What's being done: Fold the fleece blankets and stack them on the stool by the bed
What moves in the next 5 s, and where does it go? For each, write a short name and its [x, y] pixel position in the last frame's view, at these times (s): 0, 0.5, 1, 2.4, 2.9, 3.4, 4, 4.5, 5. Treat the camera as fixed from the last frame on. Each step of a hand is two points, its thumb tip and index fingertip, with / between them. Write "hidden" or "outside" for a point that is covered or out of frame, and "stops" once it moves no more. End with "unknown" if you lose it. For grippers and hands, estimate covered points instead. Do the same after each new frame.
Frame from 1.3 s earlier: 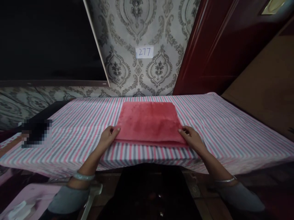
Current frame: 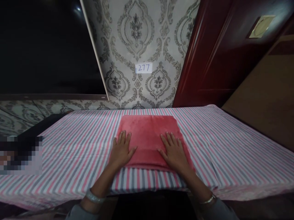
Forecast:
left hand: [135, 146]/[130, 134] [131, 147]/[125, 136] [137, 117]/[134, 112] [136, 120]/[133, 116] [136, 121]/[133, 117] [136, 121]/[133, 117] [125, 117]/[123, 120] stops
right hand: [158, 148]/[161, 136] [164, 146]/[167, 135] [156, 116]/[158, 113] [170, 119]/[172, 123] [167, 118]/[167, 118] [167, 119]/[167, 121] [171, 119]/[169, 118] [173, 118]/[170, 118] unknown

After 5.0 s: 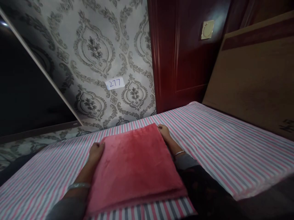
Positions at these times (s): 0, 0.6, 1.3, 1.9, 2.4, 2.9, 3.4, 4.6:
left hand: [103, 142]/[102, 146] [97, 166]/[97, 170] [89, 178]/[90, 185] [83, 198]/[87, 195] [87, 206]/[86, 203] [84, 207]/[86, 203] [89, 213]/[82, 198] [138, 171]/[138, 165]

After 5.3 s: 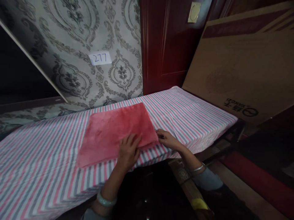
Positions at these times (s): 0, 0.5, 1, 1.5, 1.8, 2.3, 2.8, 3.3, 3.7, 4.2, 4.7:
coral pink fleece blanket: [118, 132] [124, 131] [125, 133] [126, 134] [125, 134] [122, 133] stops
left hand: [137, 146]/[140, 137] [93, 162]/[92, 153] [89, 168]/[89, 166] [85, 169]/[85, 167] [84, 168]/[86, 168] [82, 167]/[82, 168] [77, 166]/[79, 163] [103, 148]/[99, 137] [100, 150]/[98, 140] [107, 117]/[102, 111] [103, 120]/[97, 118]
right hand: [157, 140]/[156, 140] [158, 143]/[156, 142] [156, 146]/[156, 144] [156, 146]/[156, 144] [154, 146]/[156, 144] [158, 140]/[160, 144] [159, 141]/[159, 141] [140, 143]/[139, 132] [143, 142]/[141, 133] [126, 110]/[129, 103] [132, 115]/[134, 110]

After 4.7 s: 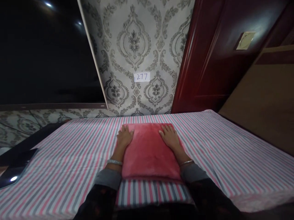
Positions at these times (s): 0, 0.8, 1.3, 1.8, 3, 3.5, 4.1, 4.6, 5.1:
coral pink fleece blanket: [149, 150] [149, 149] [151, 149] [142, 155] stops
left hand: [132, 130]/[127, 126] [125, 138]/[119, 133] [128, 137]/[125, 133] [116, 145]/[113, 141] [123, 135]/[117, 131] [117, 135]/[110, 132] [147, 173]/[143, 156] [145, 191]/[143, 172] [125, 165]/[126, 152]
right hand: [160, 132]/[163, 126] [168, 136]/[173, 128] [171, 139]/[171, 136] [170, 145]/[168, 139] [151, 135]/[154, 128] [151, 134]/[154, 128] [130, 139]/[130, 131] [131, 139]/[130, 131] [130, 187]/[125, 166]

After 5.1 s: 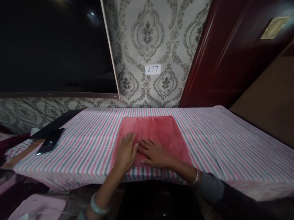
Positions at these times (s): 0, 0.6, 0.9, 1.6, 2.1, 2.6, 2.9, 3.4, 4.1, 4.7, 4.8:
left hand: [136, 144]/[136, 135] [163, 136]/[163, 128] [162, 136]/[163, 128] [175, 125]/[173, 119] [170, 125]/[169, 118] [154, 130]/[156, 123] [154, 130]/[156, 124] [145, 127]/[146, 120] [139, 128]/[140, 122] [133, 128]/[135, 122] [133, 128]/[135, 122]
right hand: [140, 161]/[135, 146] [157, 154]/[153, 143] [158, 155]/[153, 143] [160, 168]/[157, 152] [170, 168]/[164, 155] [148, 161]/[143, 149] [152, 173]/[145, 159] [138, 157]/[134, 148] [132, 178]/[125, 164] [120, 167]/[115, 155] [121, 169]/[115, 157]

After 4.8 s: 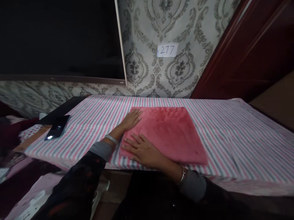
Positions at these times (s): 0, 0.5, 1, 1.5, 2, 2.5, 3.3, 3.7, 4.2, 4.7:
coral pink fleece blanket: [161, 133] [161, 133] [161, 133] [161, 133] [162, 131] [187, 114] [164, 142] stops
left hand: [141, 118]/[142, 112] [143, 119]/[144, 111] [145, 130]/[147, 121] [131, 153]/[133, 139] [124, 148]/[130, 140] [122, 76]/[122, 63] [150, 117]/[147, 111] [148, 116]/[143, 110] [165, 132]/[161, 120] [171, 160]/[167, 139]
right hand: [129, 160]/[123, 147] [149, 165]/[143, 149] [174, 150]/[172, 137] [190, 158]/[187, 144] [199, 156]/[189, 144] [240, 84]/[236, 76] [173, 116]/[172, 112] [174, 116]/[173, 112] [166, 115]/[161, 110] [159, 120]/[155, 114]

